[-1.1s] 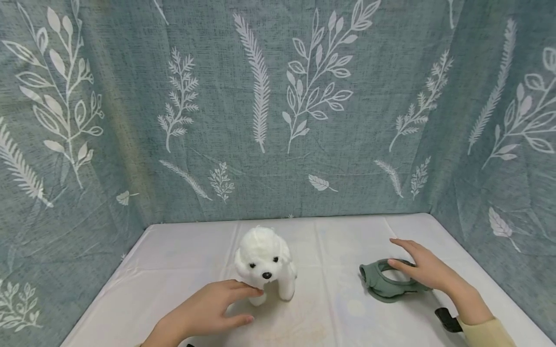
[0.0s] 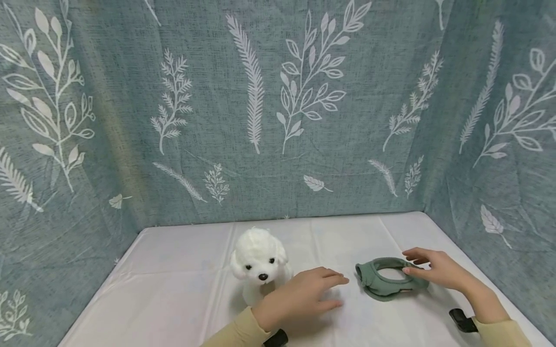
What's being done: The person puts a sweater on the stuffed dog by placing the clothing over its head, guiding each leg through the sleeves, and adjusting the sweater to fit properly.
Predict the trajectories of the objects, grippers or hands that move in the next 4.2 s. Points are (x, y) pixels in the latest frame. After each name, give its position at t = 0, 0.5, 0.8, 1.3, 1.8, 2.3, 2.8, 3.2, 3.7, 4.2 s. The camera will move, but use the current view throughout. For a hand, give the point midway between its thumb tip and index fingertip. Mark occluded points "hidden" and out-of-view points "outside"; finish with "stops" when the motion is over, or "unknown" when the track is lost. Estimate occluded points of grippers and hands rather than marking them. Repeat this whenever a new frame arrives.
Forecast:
small green sweater: (389, 280) (389, 280) (389, 280) (388, 281) (377, 270) (359, 254) (336, 246) (312, 237) (284, 233) (260, 238)
left hand: (332, 289) (350, 269) (353, 270) (345, 270) (332, 257) (313, 244) (288, 235) (264, 227) (237, 224) (216, 228)
right hand: (387, 259) (391, 267) (393, 271) (390, 270) (385, 256) (373, 238) (353, 228) (332, 219) (303, 213) (278, 216)

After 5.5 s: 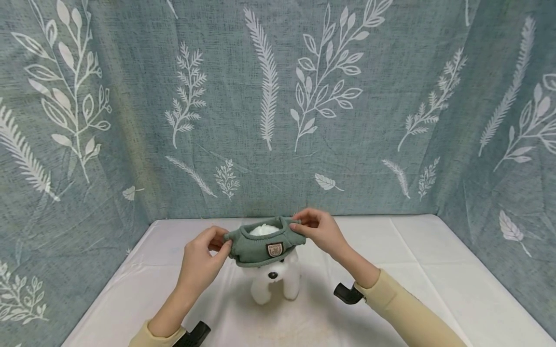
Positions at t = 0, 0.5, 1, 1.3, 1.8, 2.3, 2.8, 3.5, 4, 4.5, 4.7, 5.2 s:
small green sweater: (264, 245) (265, 248) (265, 247) (265, 247) (264, 247) (263, 247) (263, 249) (268, 257) (269, 260) stops
left hand: (222, 237) (227, 249) (222, 233) (221, 247) (236, 267) (237, 266) (238, 269) (235, 269) (237, 274) (241, 261) stops
right hand: (281, 222) (281, 229) (288, 226) (295, 232) (283, 251) (279, 251) (276, 251) (280, 262) (284, 264) (284, 261) (285, 262) (286, 267)

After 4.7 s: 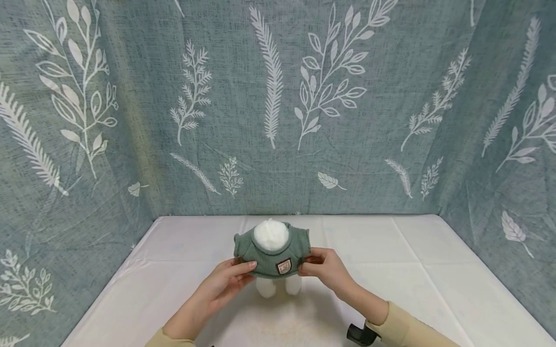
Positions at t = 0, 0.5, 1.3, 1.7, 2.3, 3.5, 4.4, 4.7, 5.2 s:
left hand: (246, 256) (245, 260) (245, 259) (242, 263) (242, 233) (252, 242) (252, 247) (253, 246) (254, 232)
right hand: (287, 259) (288, 264) (289, 261) (293, 263) (287, 227) (279, 236) (281, 241) (281, 239) (294, 232)

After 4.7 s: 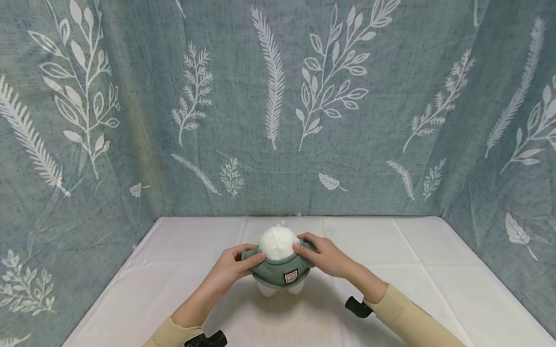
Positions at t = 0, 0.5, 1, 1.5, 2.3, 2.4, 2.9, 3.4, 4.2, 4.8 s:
small green sweater: (279, 266) (279, 263) (281, 264) (282, 267) (282, 268) (282, 268) (281, 272) (280, 276) stops
left hand: (253, 247) (255, 233) (264, 233) (268, 238) stops
right hand: (282, 241) (295, 233) (281, 274) (280, 273) (280, 275) (280, 276) (279, 281) (278, 286) (277, 292) (277, 285)

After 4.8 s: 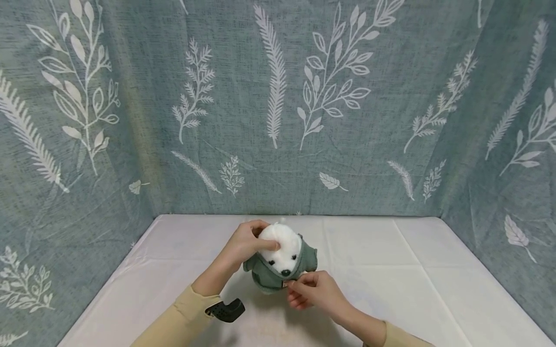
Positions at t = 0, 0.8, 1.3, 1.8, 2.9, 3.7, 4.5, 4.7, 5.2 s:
left hand: (268, 236) (267, 235) (267, 235) (266, 235) (266, 238) (266, 239) (262, 230) (252, 228) (246, 242)
right hand: (277, 285) (298, 243) (295, 246) (299, 246) (299, 251) (296, 258) (295, 243) (289, 230) (267, 230)

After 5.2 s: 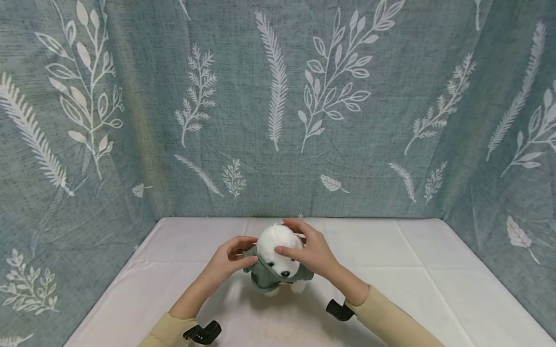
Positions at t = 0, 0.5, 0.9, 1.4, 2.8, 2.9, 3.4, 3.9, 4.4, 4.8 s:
left hand: (248, 244) (247, 247) (242, 252) (240, 255) (243, 256) (243, 256) (243, 261) (238, 255) (240, 250) (237, 254)
right hand: (269, 232) (267, 234) (267, 235) (267, 236) (291, 230) (299, 236) (300, 261) (306, 251) (301, 248) (305, 252)

